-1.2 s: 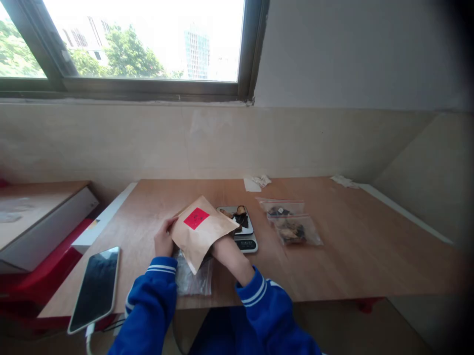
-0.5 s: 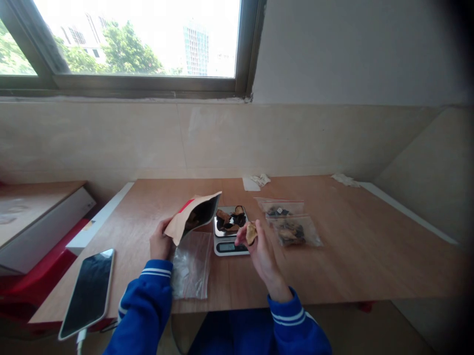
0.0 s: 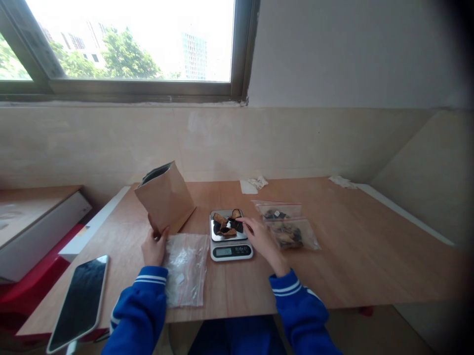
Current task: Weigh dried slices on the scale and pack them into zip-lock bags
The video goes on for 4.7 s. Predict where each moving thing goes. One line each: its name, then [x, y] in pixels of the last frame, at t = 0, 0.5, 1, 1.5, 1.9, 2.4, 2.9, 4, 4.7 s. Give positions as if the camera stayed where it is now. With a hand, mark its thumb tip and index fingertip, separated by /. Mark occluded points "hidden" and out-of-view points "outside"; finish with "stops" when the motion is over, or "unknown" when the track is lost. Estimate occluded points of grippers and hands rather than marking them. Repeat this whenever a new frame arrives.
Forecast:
clear zip-lock bag: [187, 269] [187, 269] [187, 269] [187, 269] [187, 269] [187, 269] [187, 269] [188, 259] [192, 232]
tan oval dried slice: [230, 233] [230, 233] [230, 233] [233, 277] [239, 249] [233, 230] stops
dark jagged dried slice: [237, 226] [255, 239] [257, 241] stops
left hand: [168, 228]/[163, 229] [168, 229]/[163, 229] [169, 229]/[163, 230] [169, 230]/[164, 230] [169, 230]/[164, 229] [163, 231]/[155, 225] [188, 256]/[191, 248] [187, 264]/[182, 245] [186, 229]/[186, 227]
right hand: [245, 225]/[237, 221] [263, 231]/[260, 219] [235, 232]/[234, 221] [242, 279]/[231, 279] [237, 252]/[229, 248] [258, 257]/[250, 246] [265, 259]/[261, 245] [228, 267]/[222, 259] [238, 232]/[237, 227]

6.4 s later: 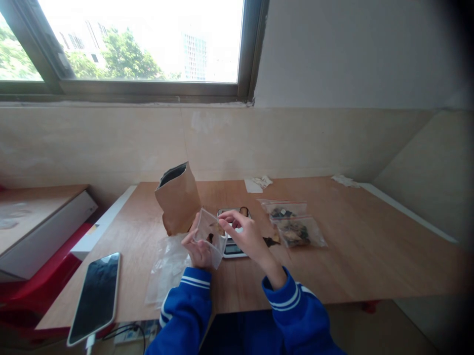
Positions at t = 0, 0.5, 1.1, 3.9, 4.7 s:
clear zip-lock bag: [210, 238] [209, 237] [209, 237] hidden [234, 243]
right hand: [223, 220]/[220, 219] [234, 224]/[235, 210] [233, 212]/[232, 205] [211, 232]/[216, 248] [256, 228]/[243, 230]

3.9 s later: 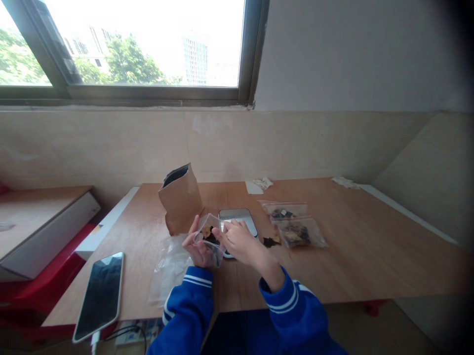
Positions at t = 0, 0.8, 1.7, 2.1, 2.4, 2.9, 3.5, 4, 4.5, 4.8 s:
clear zip-lock bag: hidden [236, 242] [248, 255] [252, 259] [251, 259] [248, 261] [250, 264] [252, 264] [251, 265] [252, 268]
right hand: [213, 232]/[218, 247] [257, 228]/[245, 230] [274, 240]/[266, 240] [279, 247]/[269, 244] [283, 248]/[274, 246] [280, 248]/[269, 247] [275, 254]/[271, 252] [275, 254]/[269, 249] [271, 255]/[267, 252] [270, 254]/[268, 253]

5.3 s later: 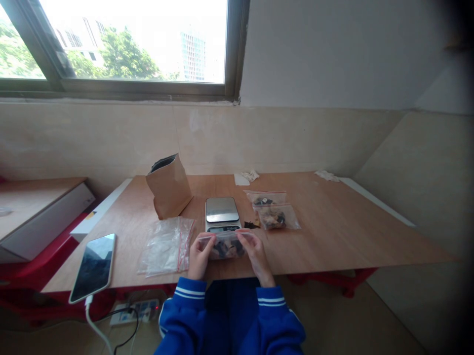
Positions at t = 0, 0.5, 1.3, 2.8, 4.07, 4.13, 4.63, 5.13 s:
clear zip-lock bag: [227, 247] [226, 247] [224, 249] [223, 249] [228, 246] [236, 242] [283, 228] [287, 219]
left hand: [215, 238]/[214, 237] [214, 238]/[214, 237] [216, 241]/[216, 239] [221, 241]/[220, 240] [200, 230]/[215, 235] [197, 230]/[213, 232] [170, 216]/[150, 208] [172, 212]/[164, 208]
right hand: [239, 235]/[238, 232] [238, 235]/[238, 235] [233, 238]/[233, 240] [225, 238]/[223, 240] [252, 228]/[247, 233] [266, 227]/[260, 232] [295, 218]/[309, 215] [267, 223]/[265, 209]

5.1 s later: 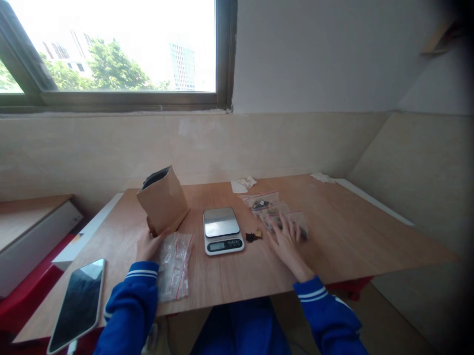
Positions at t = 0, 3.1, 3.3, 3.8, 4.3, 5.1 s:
brown paper pouch with red label: [163, 200] [188, 240] [188, 238] [182, 228] [178, 207] [178, 208]
tan dried slice with dark rim: hidden hidden hidden [187, 235] [214, 215] [211, 216]
left hand: [168, 228]/[159, 224] [168, 233]/[169, 225] [166, 232]/[169, 225] [162, 237]/[164, 227] [166, 234]/[162, 232] [165, 234]/[162, 231]
right hand: [269, 233]/[265, 218] [184, 255]/[173, 245] [187, 258]/[178, 243] [196, 243]/[188, 228] [216, 219]/[215, 207] [227, 222]/[225, 220]

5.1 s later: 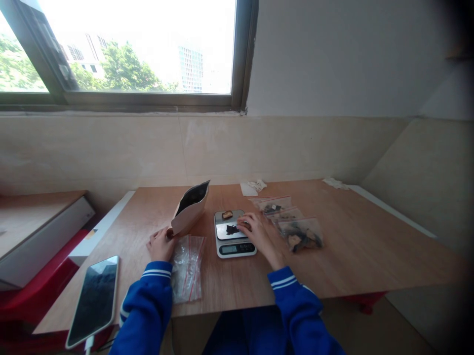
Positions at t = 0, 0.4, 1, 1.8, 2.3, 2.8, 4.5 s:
brown paper pouch with red label: [190, 208] [190, 208] [189, 208] [195, 222] [201, 237] [196, 233] [195, 216]
right hand: [240, 225]/[238, 222] [237, 208]/[230, 211] [242, 226]/[236, 220] [209, 225]/[206, 232] unknown

